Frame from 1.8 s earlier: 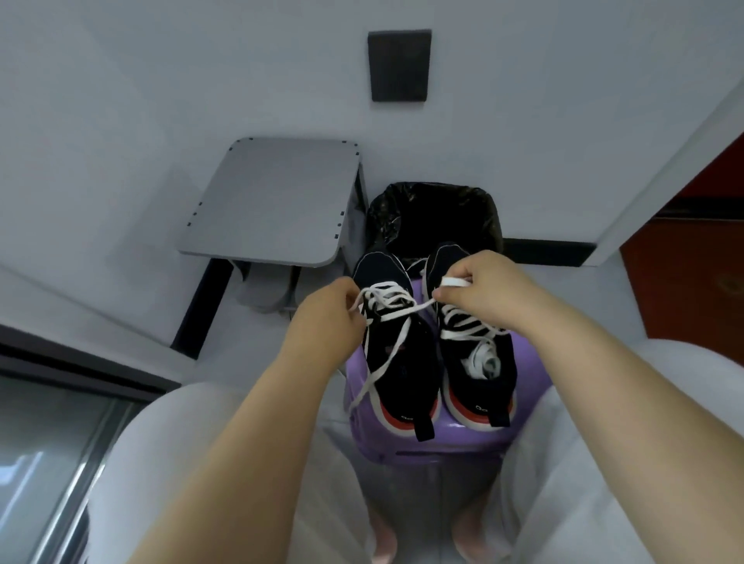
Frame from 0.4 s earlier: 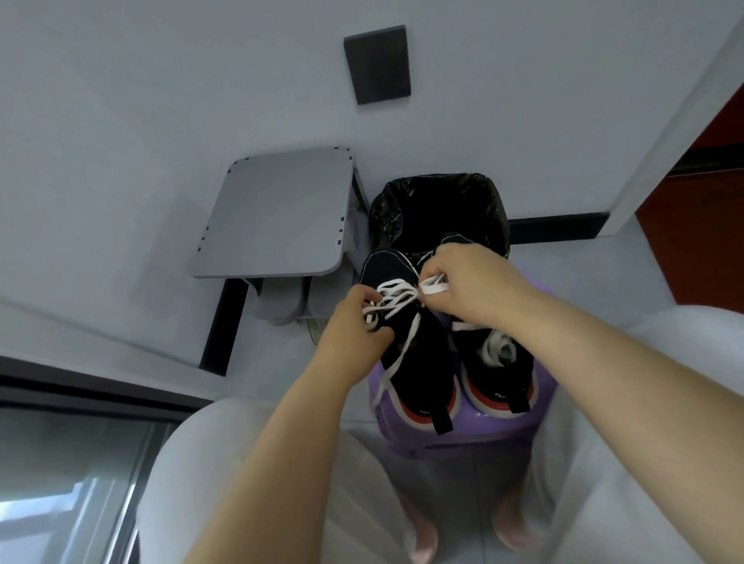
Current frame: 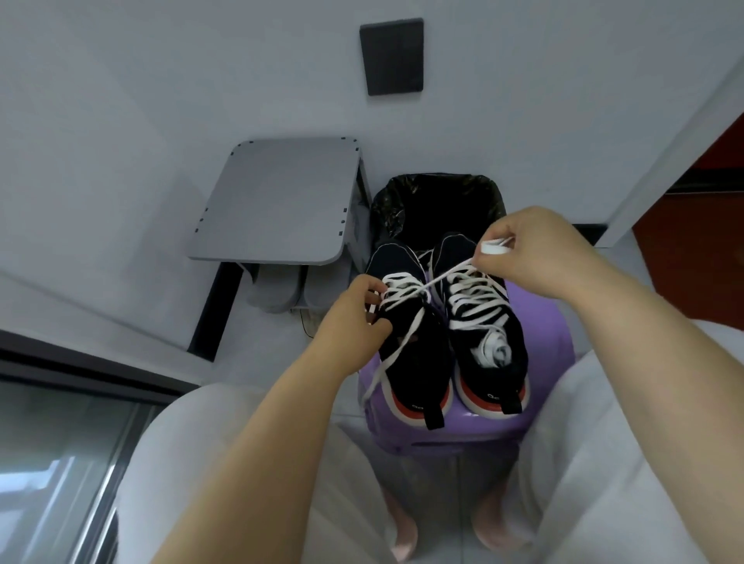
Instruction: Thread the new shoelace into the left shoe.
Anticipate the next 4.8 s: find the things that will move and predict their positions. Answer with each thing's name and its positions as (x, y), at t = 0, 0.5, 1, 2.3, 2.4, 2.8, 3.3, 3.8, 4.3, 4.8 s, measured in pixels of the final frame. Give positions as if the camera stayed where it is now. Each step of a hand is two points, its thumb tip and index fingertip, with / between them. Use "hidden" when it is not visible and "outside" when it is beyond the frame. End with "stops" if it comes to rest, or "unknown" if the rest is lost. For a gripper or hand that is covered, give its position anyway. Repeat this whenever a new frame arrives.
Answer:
left hand: (386, 318)/(391, 289) (396, 313)/(394, 317) (382, 292)/(391, 289) (429, 305)/(424, 300) (427, 305)/(424, 300) (281, 259)/(282, 261) (350, 259)/(361, 278) (396, 316)/(381, 322) (361, 280)/(360, 299) (374, 318)/(362, 330)
right hand: (473, 257)/(473, 258) (465, 262)/(451, 279) (443, 286)/(430, 285) (430, 305)/(427, 293) (422, 302)/(426, 296) (432, 319)/(428, 272) (429, 312)/(435, 284) (453, 253)/(444, 252) (443, 269)/(448, 273) (412, 327)/(427, 309)

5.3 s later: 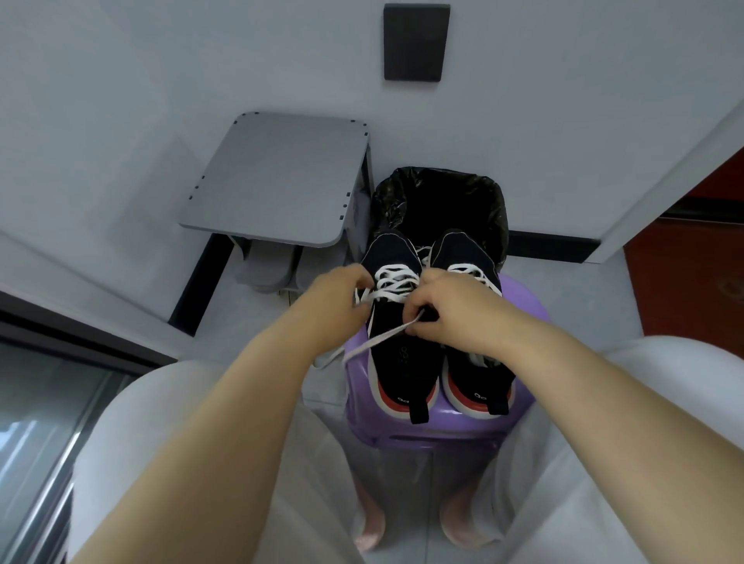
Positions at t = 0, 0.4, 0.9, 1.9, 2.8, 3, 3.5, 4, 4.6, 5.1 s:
white flat shoelace: (394, 290) (383, 290) (388, 287) (389, 300) (389, 287) (390, 287) (390, 288) (396, 295) (405, 300) (402, 297)
left hand: (368, 301)/(372, 287) (389, 277)/(410, 286) (292, 263)/(315, 256) (397, 304)/(422, 271) (374, 305)/(378, 306) (374, 304)/(377, 307) (387, 299)/(383, 307) (390, 291)/(379, 297) (390, 297)/(384, 299) (356, 279)/(367, 281)
right hand: (401, 327)/(399, 321) (367, 341)/(364, 305) (429, 270)/(423, 266) (387, 303)/(382, 304) (386, 317)/(391, 311) (384, 316)/(385, 304) (387, 301)/(385, 304) (406, 286)/(410, 291) (423, 332)/(429, 335) (519, 246)/(519, 237)

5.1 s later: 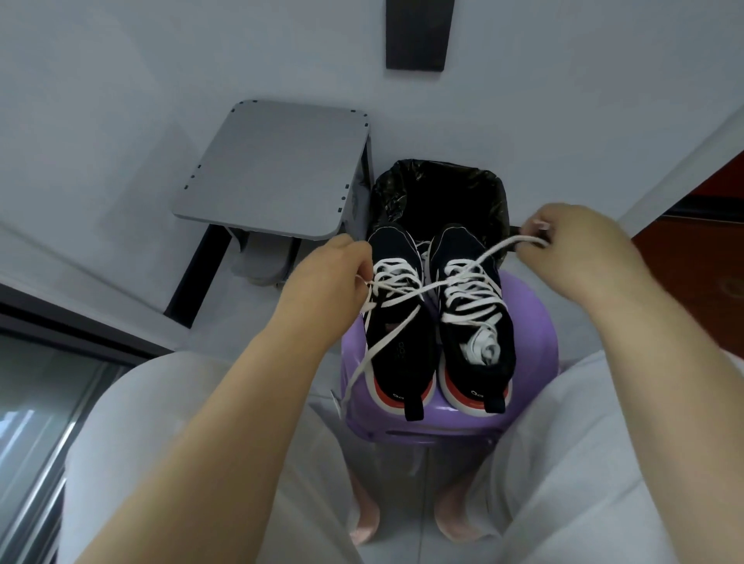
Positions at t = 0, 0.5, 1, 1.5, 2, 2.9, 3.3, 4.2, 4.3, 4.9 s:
white flat shoelace: (400, 292) (393, 290) (402, 290) (403, 292) (409, 285) (405, 277) (400, 289) (405, 285) (403, 286) (402, 293)
left hand: (353, 273)/(364, 275) (344, 294)/(353, 293) (397, 315)/(384, 272) (391, 317)/(371, 299) (385, 308)/(392, 287) (428, 303)/(426, 299) (338, 243)/(343, 252) (402, 279)/(411, 298) (390, 273)/(402, 299) (372, 258)/(391, 289)
right hand: (520, 242)/(520, 233) (415, 278)/(417, 279) (474, 265)/(485, 266) (538, 236)/(541, 241) (450, 292)/(428, 287) (435, 302)/(422, 293) (424, 307)/(416, 248) (418, 292)/(450, 286) (406, 315)/(444, 292) (420, 319)/(439, 298)

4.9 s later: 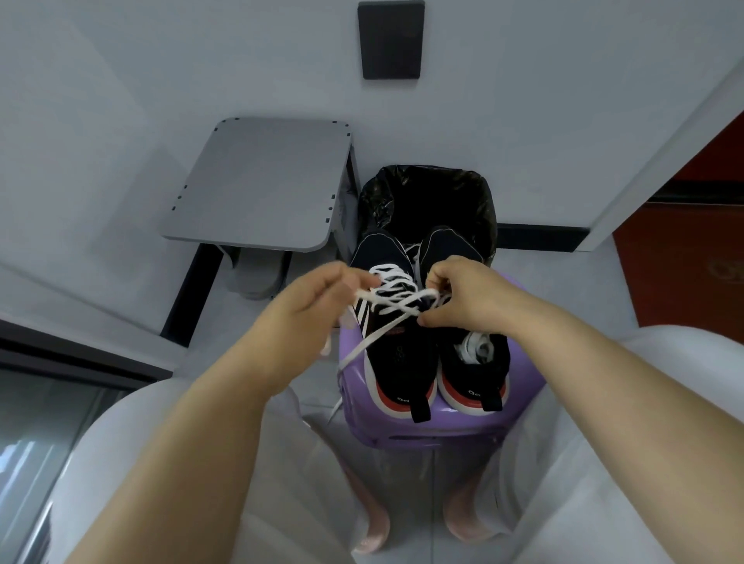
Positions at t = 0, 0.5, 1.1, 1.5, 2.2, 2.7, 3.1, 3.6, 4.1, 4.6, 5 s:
white flat shoelace: (392, 299) (387, 298) (383, 294) (385, 297) (381, 302) (377, 287) (383, 295) (385, 292) (386, 291) (394, 298) (393, 303)
left hand: (359, 268)/(380, 297) (387, 327)/(369, 323) (390, 289)/(412, 281) (298, 288)/(321, 279) (355, 292)/(361, 307) (389, 330)/(384, 331) (354, 306)/(359, 325) (365, 315)/(363, 325) (368, 315)/(364, 330) (380, 323)/(359, 281) (384, 312)/(362, 318)
right hand: (413, 322)/(430, 300) (410, 322)/(408, 312) (345, 360)/(341, 331) (430, 274)/(425, 279) (401, 300)/(384, 296) (370, 316)/(355, 315) (365, 317)/(391, 340) (380, 327)/(380, 332) (382, 323)/(370, 320) (505, 197)/(503, 200) (432, 270)/(442, 271)

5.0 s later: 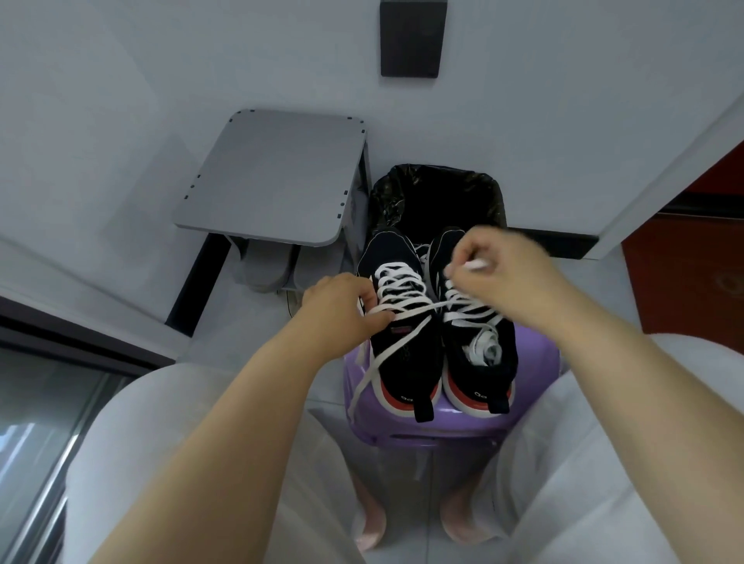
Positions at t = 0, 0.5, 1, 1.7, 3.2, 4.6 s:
left hand: (394, 310)/(372, 314) (389, 310)/(373, 313) (390, 311)/(375, 307) (391, 308)/(375, 307) (427, 226)/(450, 229) (394, 327)/(405, 324)
right hand: (444, 270)/(455, 271) (403, 310)/(406, 307) (454, 240)/(471, 253) (418, 305)/(422, 314) (436, 259)/(411, 262) (406, 351)/(396, 355)

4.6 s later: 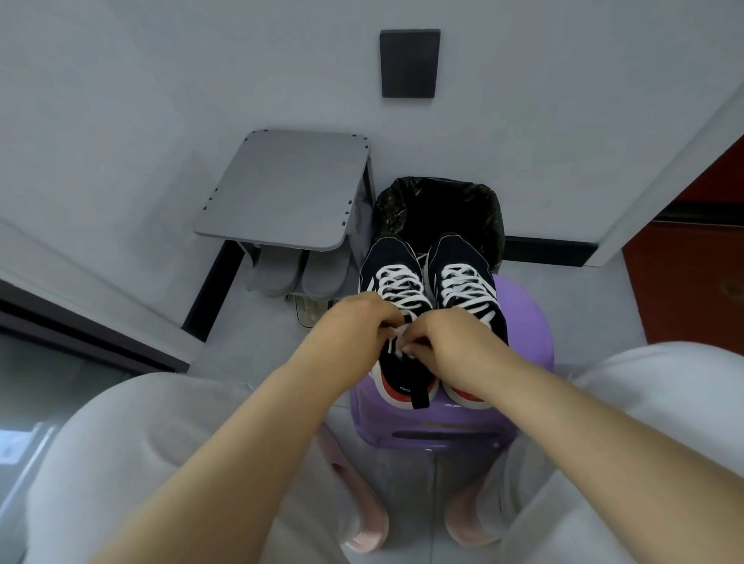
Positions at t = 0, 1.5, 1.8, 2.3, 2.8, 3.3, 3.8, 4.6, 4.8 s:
left hand: (393, 322)/(403, 320) (381, 268)/(377, 279) (381, 269)/(375, 264) (383, 273)/(379, 284) (396, 282)/(381, 285) (370, 286)/(359, 296) (397, 285)/(387, 290) (400, 306)/(386, 296) (402, 302)/(387, 294)
right hand: (404, 344)/(395, 349) (400, 268)/(403, 274) (406, 267)/(409, 267) (402, 275)/(403, 279) (394, 285)/(398, 284) (410, 282)/(410, 284) (398, 295)/(402, 298) (409, 309)/(401, 282) (407, 306)/(398, 292)

